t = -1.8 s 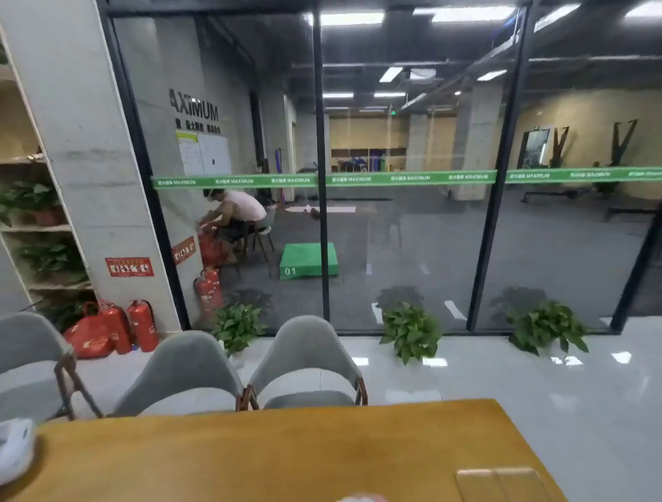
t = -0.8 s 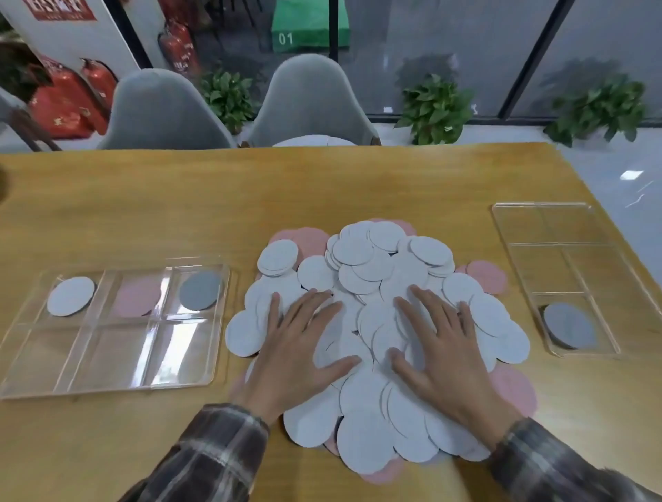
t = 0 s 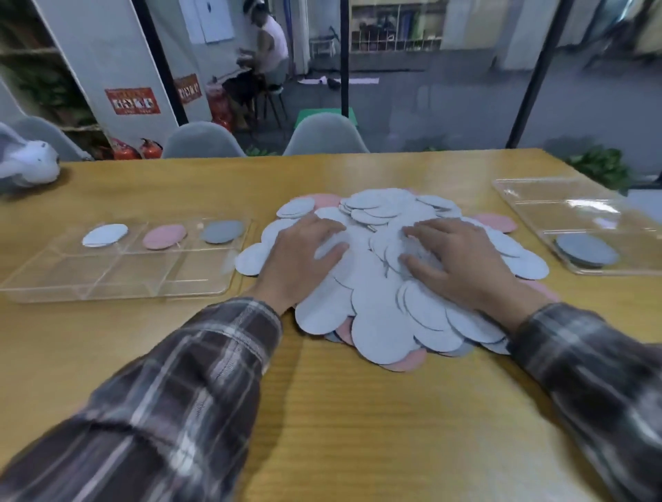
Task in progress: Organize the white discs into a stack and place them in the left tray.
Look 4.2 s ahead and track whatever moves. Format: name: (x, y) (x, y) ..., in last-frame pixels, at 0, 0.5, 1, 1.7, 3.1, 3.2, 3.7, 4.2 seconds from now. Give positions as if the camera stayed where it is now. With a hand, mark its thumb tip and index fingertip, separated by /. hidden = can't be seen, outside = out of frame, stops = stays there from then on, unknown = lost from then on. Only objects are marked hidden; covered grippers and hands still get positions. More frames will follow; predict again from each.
stack of white discs: hidden (345, 232) (380, 221) (360, 236) (378, 249) (387, 244) (384, 245) (378, 252)
white disc: hidden hidden (359, 268) (358, 238) hidden hidden hidden hidden
white disc: hidden hidden hidden hidden hidden (359, 294) (370, 281) hidden
left hand: (344, 244)/(341, 230) (338, 223)/(332, 225) (354, 266)/(342, 253) (351, 230)/(336, 229) (371, 266)/(350, 259) (381, 306)/(369, 275) (363, 276)/(365, 253) (364, 269)/(345, 254)
right hand: (406, 253)/(406, 234) (356, 237)/(354, 228) (393, 215)/(391, 213) (366, 230)/(361, 231) (391, 238)/(383, 234) (398, 231)/(390, 229) (401, 234)/(381, 222) (389, 242)/(377, 229)

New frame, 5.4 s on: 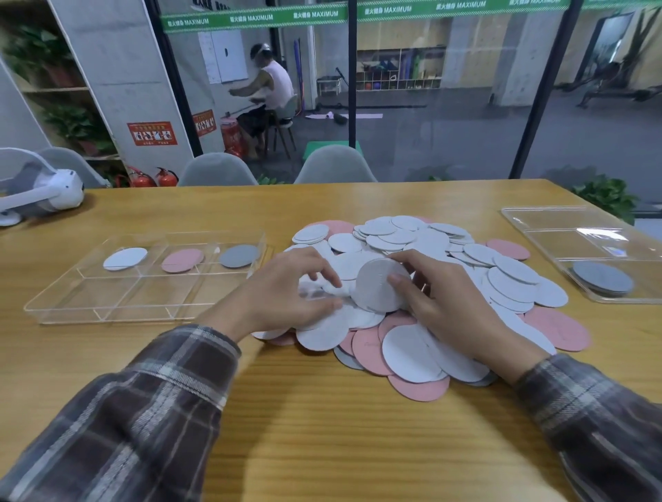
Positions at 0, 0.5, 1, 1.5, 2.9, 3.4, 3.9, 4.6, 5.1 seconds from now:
stack of white discs: (382, 285) (367, 280) (364, 278) (359, 284) stops
white disc: (321, 300) (308, 308) (322, 304) (355, 286) hidden hidden hidden hidden hidden
white disc: hidden hidden hidden hidden (278, 278) (276, 285) (269, 282) (283, 272) (309, 281)
left hand: (339, 300)/(337, 286) (320, 313)/(323, 286) (331, 285)/(322, 280) (339, 275)/(334, 269) (296, 286)/(294, 270) (289, 291)/(297, 267) (277, 291)/(288, 265) (279, 280)/(289, 269) (305, 262)/(312, 258)
right hand: (394, 273)/(387, 268) (379, 271)/(373, 264) (377, 269)/(364, 252) (364, 280)/(351, 261) (369, 279)/(357, 259) (369, 279)/(357, 260) (369, 280)/(356, 260) (369, 279)/(357, 261) (368, 278)/(358, 254)

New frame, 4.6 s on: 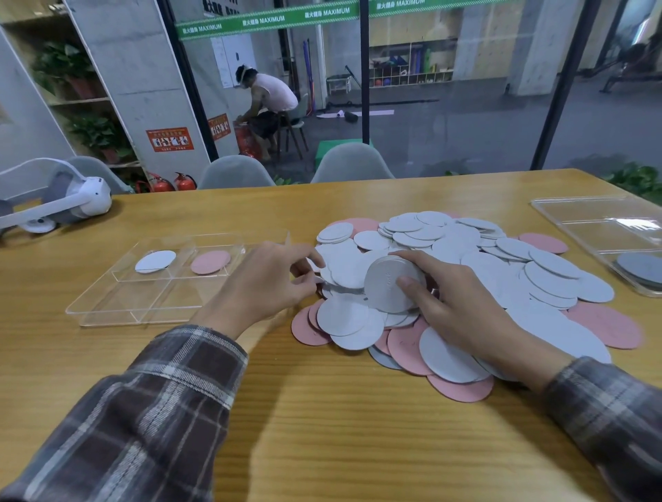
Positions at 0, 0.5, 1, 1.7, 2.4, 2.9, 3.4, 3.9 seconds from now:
white disc: (313, 271) (341, 280) (344, 294) hidden hidden hidden hidden hidden
white disc: (342, 314) (342, 314) (342, 314) (357, 321) (381, 293) hidden hidden hidden
white disc: (358, 330) (358, 330) (358, 330) (358, 330) (358, 330) (358, 327) (372, 296) hidden
left hand: (309, 279)/(319, 268) (337, 260)/(344, 256) (341, 285)/(359, 278) (362, 320)/(354, 299) (373, 282)/(364, 271) (368, 332)/(361, 301) (365, 288)/(371, 271) (378, 311)/(356, 291)
right hand: (403, 277)/(389, 258) (402, 276)/(391, 251) (402, 273)/(390, 249) (408, 272)/(393, 243) (404, 269)/(385, 250) (410, 273)/(396, 245) (413, 269)/(394, 246) (413, 274)/(401, 240)

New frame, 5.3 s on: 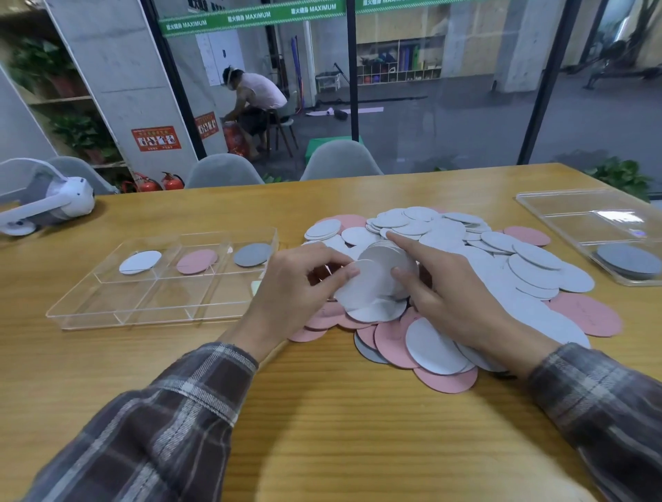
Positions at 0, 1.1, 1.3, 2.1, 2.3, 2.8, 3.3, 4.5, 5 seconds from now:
stack of white discs: (388, 267) (395, 260) (397, 258) (401, 265) (402, 268) (397, 263) (419, 248) (401, 267) (442, 252)
white disc: (376, 308) (376, 308) (376, 308) (385, 317) (384, 315) (386, 283) hidden hidden hidden
white disc: hidden hidden hidden hidden hidden hidden (388, 281) (401, 274) hidden
left hand: (352, 268)/(349, 270) (362, 279)/(357, 285) (355, 268)/(352, 269) (394, 336)/(378, 306) (389, 327)/(377, 309) (368, 268)/(362, 271) (400, 303)/(385, 277) (389, 278)/(371, 268) (424, 340)/(420, 316)
right hand: (398, 269)/(385, 231) (410, 257)/(394, 224) (413, 257)/(396, 219) (414, 263)/(398, 224) (417, 266)/(399, 229) (415, 260)/(394, 230) (434, 252)/(420, 210) (412, 264)/(399, 229) (456, 252)/(443, 215)

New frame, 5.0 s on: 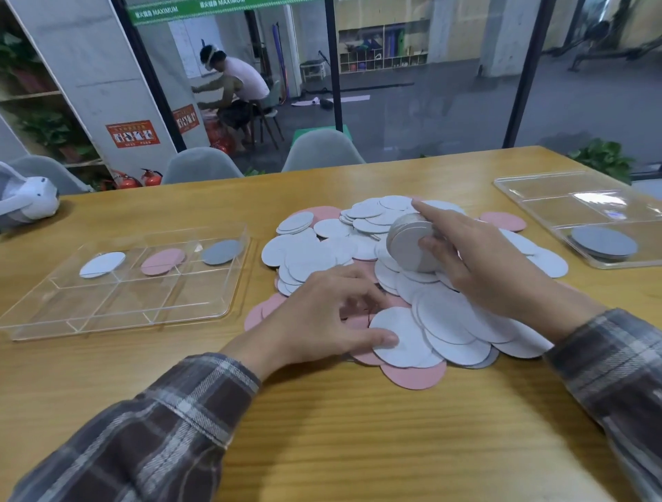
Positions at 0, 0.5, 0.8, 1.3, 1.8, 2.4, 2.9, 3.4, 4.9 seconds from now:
stack of white discs: (413, 242) (410, 253) (406, 260) (419, 242) (415, 246) (397, 259) (422, 235) (426, 235) (405, 248)
white disc: (400, 335) (384, 301) (393, 270) hidden hidden hidden hidden hidden hidden
white disc: hidden (417, 343) (417, 343) (417, 342) (397, 314) (399, 265) hidden hidden hidden
left hand: (393, 336)/(389, 310) (373, 286)/(374, 273) (381, 260)/(368, 255) (412, 335)/(393, 309) (385, 300)/(379, 291) (379, 258)/(366, 257) (392, 292)/(392, 263) (397, 268)/(382, 241) (373, 252)/(366, 255)
right hand: (427, 241)/(413, 203) (424, 241)/(409, 209) (416, 245)/(396, 220) (431, 241)/(419, 198) (429, 242)/(416, 201) (408, 255)/(394, 216) (435, 237)/(425, 197) (437, 234)/(430, 196) (417, 239)/(402, 205)

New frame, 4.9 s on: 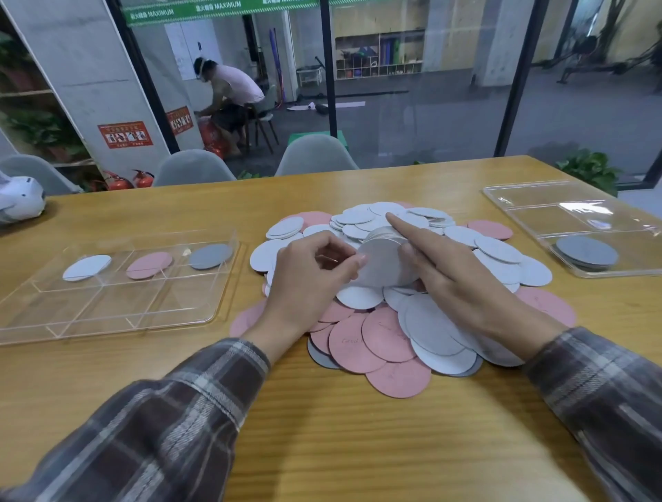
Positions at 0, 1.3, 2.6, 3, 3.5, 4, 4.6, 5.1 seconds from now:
stack of white discs: (391, 255) (400, 248) (389, 255) (411, 239) (411, 242) (407, 245) stops
white disc: (360, 294) (381, 267) hidden hidden hidden hidden hidden hidden
white disc: hidden (360, 296) (382, 263) hidden hidden hidden hidden hidden
white disc: (433, 324) (433, 324) (433, 324) (433, 324) (433, 324) (433, 324) (433, 324) (414, 312)
left hand: (360, 259)/(352, 261) (364, 262)/(362, 249) (374, 257)/(361, 237) (391, 275)/(378, 270) (385, 292)/(389, 271) (354, 266)/(360, 257) (410, 296)/(387, 287) (392, 300)/(389, 291)
right hand: (403, 246)/(389, 212) (413, 242)/(402, 207) (404, 248)/(392, 210) (421, 240)/(416, 193) (420, 242)/(416, 199) (416, 243)/(407, 202) (411, 247)/(403, 203) (414, 242)/(410, 200)

